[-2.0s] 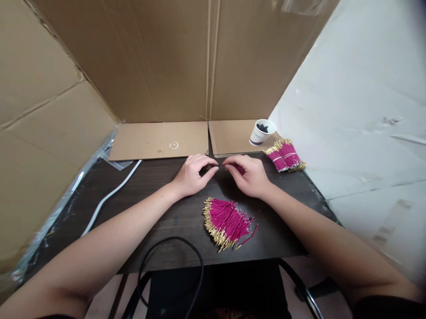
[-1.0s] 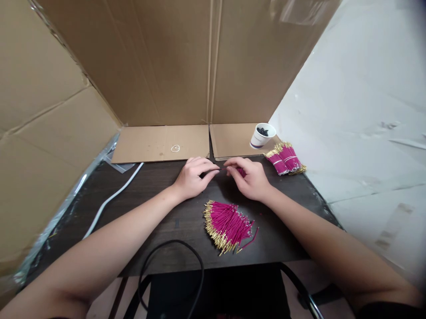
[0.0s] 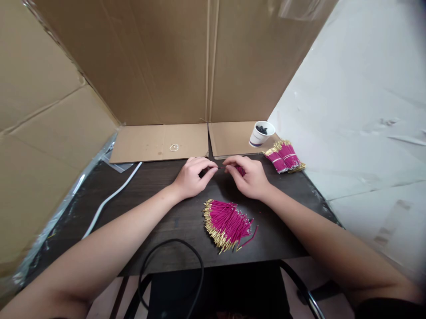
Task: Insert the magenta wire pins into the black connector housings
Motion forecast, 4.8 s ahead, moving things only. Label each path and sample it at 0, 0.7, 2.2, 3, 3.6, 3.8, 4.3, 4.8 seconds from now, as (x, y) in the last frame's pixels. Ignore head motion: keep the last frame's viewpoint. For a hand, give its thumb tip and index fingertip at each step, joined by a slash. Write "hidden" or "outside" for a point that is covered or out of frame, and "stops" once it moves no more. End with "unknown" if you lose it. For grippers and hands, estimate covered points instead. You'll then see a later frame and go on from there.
magenta wire with gold pin: (224, 167) (223, 165) (251, 154) (251, 170) (247, 173) hidden hidden hidden
small black connector housing: (219, 167) (219, 165) (245, 154) (249, 161) hidden hidden hidden hidden
left hand: (216, 169)/(217, 171) (218, 172)/(217, 168) (211, 169)/(211, 166) (207, 167)/(208, 163) (208, 168)/(210, 166) (207, 168)/(210, 165) (211, 169)/(211, 167) (211, 169)/(213, 170)
right hand: (228, 167)/(223, 166) (228, 166)/(223, 165) (259, 157)/(255, 155) (254, 171)/(257, 175) (249, 167)/(251, 173) (247, 166)/(248, 170) (219, 205)/(219, 204) (220, 200)/(221, 201)

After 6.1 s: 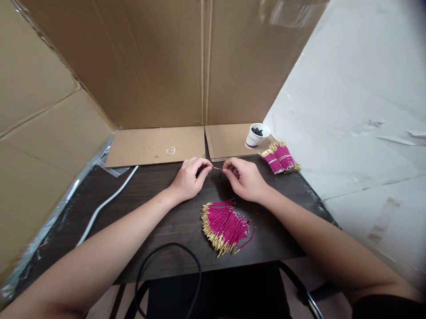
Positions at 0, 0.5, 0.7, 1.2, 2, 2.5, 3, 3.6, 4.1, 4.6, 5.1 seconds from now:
magenta wire with gold pin: (220, 169) (220, 172) (220, 172) (220, 172) (220, 171) (220, 172) (220, 172) (221, 170) (247, 154) (246, 169) (245, 175)
small black connector housing: (212, 167) (215, 171) (216, 172) (216, 172) (215, 170) (215, 172) (216, 172) (216, 170) (242, 155) (244, 163) hidden
left hand: (210, 168)/(210, 169) (213, 171)/(213, 172) (214, 172)/(214, 174) (214, 173)/(214, 172) (213, 172)/(212, 172) (213, 173)/(212, 173) (214, 173)/(213, 174) (216, 176)/(213, 167) (210, 175)/(211, 172) (210, 175)/(211, 173) (216, 181)/(221, 176)
right hand: (224, 171)/(225, 173) (223, 171)/(223, 173) (222, 172)/(222, 174) (223, 171)/(223, 173) (223, 170)/(223, 173) (221, 170)/(222, 174) (222, 170)/(222, 174) (223, 169)/(224, 173) (250, 155)/(250, 158) (248, 166)/(252, 167) (247, 171)/(251, 176)

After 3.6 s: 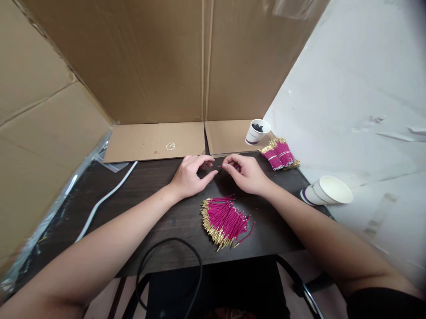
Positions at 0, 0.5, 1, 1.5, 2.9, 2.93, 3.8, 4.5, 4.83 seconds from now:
empty white paper cup: (327, 191) (327, 191) (327, 191) (327, 191) (296, 176) (295, 175) (202, 151) (207, 154) (208, 154)
magenta wire with gold pin: (221, 166) (247, 150) (246, 165) (244, 171) hidden hidden hidden hidden hidden
small black connector housing: (216, 166) (242, 151) (244, 159) hidden hidden hidden hidden hidden hidden
left hand: (216, 172)/(213, 163) (210, 171)/(210, 168) (210, 171)/(211, 169) (216, 177)/(221, 172) (212, 171)/(213, 169) (212, 171)/(213, 169) (209, 161)/(198, 147) (212, 165)/(202, 150) (212, 166)/(201, 151)
right hand: (223, 165)/(224, 169) (250, 151)/(250, 154) (247, 163)/(252, 163) (247, 167)/(251, 172) (302, 190)/(310, 186) (299, 189)/(308, 187) (231, 169)/(251, 172) (233, 169)/(244, 168) (238, 169)/(244, 168)

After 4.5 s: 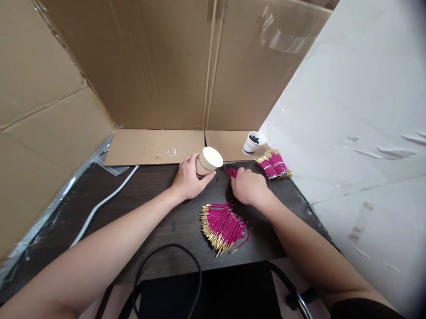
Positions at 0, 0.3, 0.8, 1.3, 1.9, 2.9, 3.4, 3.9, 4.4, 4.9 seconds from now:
empty white paper cup: (209, 161) (209, 161) (207, 160) (183, 144) stops
bunch of magenta wires with black housings: (232, 172) (233, 170) (234, 169) (237, 162) (226, 162) (210, 165) (208, 163) (217, 171) stops
left hand: (212, 172)/(203, 158) (212, 173)/(203, 158) (211, 170)/(201, 157) (191, 155)/(178, 145) (198, 164)/(181, 144) (218, 168)/(222, 170) (215, 164)/(215, 170) (221, 174)/(218, 183) (221, 177)/(222, 181) (222, 178)/(223, 180)
right hand: (232, 177)/(242, 176) (236, 177)/(242, 176) (237, 176)/(241, 175) (238, 168)/(244, 172) (227, 169)/(230, 176) (210, 179)/(210, 185) (223, 169)/(222, 167) (227, 164)/(223, 162) (224, 166)/(224, 167) (225, 165)/(226, 167)

